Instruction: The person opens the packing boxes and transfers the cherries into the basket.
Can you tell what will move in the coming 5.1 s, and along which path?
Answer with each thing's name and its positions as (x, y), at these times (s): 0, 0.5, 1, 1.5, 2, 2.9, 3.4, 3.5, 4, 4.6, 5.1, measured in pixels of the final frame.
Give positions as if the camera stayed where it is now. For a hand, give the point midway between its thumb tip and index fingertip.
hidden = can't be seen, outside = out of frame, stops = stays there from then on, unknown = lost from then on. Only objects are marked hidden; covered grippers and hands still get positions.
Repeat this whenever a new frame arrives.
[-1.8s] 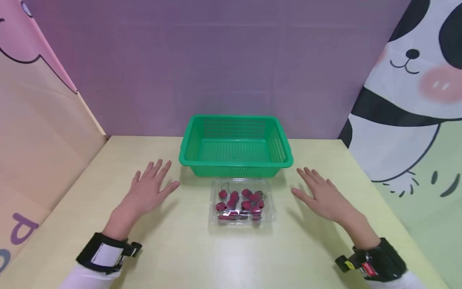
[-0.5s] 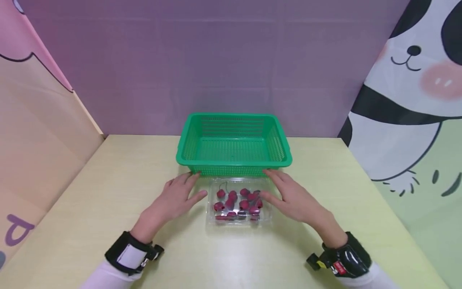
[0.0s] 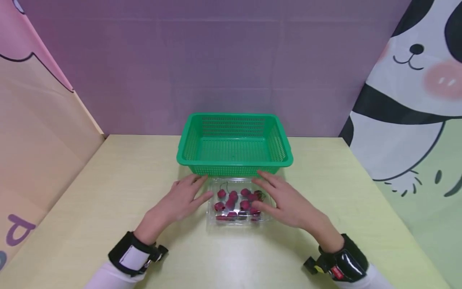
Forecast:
clear plastic clamshell box: (240, 201) (240, 202) (241, 209) (242, 213) (243, 216) (242, 220) stops
left hand: (212, 183) (219, 187) (218, 197) (221, 194) (224, 189) (222, 201) (226, 204) (226, 204) (225, 201) stops
right hand: (254, 191) (254, 192) (257, 193) (248, 198) (235, 210) (237, 208) (238, 208) (238, 208) (238, 205) (240, 202) (240, 201)

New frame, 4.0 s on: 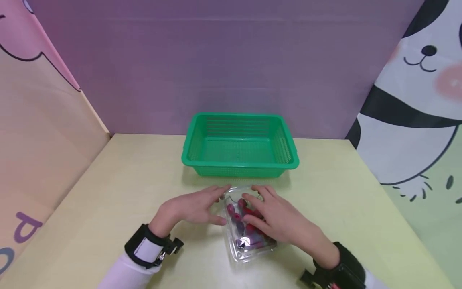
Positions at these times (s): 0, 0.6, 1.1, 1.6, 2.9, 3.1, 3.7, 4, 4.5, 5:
right hand: (243, 207) (245, 204) (245, 203) (243, 203) (226, 231) (227, 230) (232, 224) (233, 219) stops

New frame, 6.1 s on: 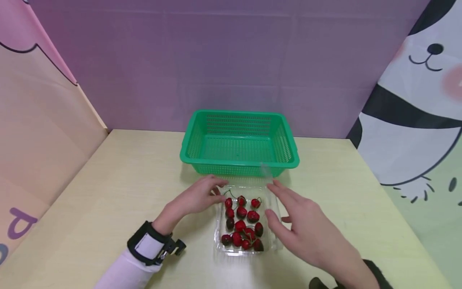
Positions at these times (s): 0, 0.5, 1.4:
right hand: (266, 198) (293, 194) (323, 205)

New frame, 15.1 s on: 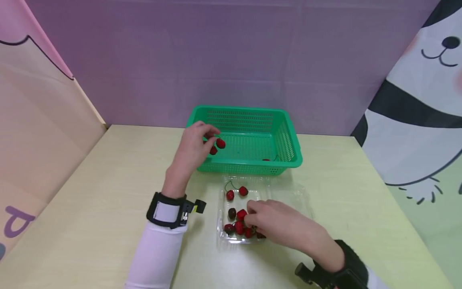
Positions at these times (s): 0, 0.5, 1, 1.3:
right hand: (256, 229) (257, 225) (258, 218) (263, 214)

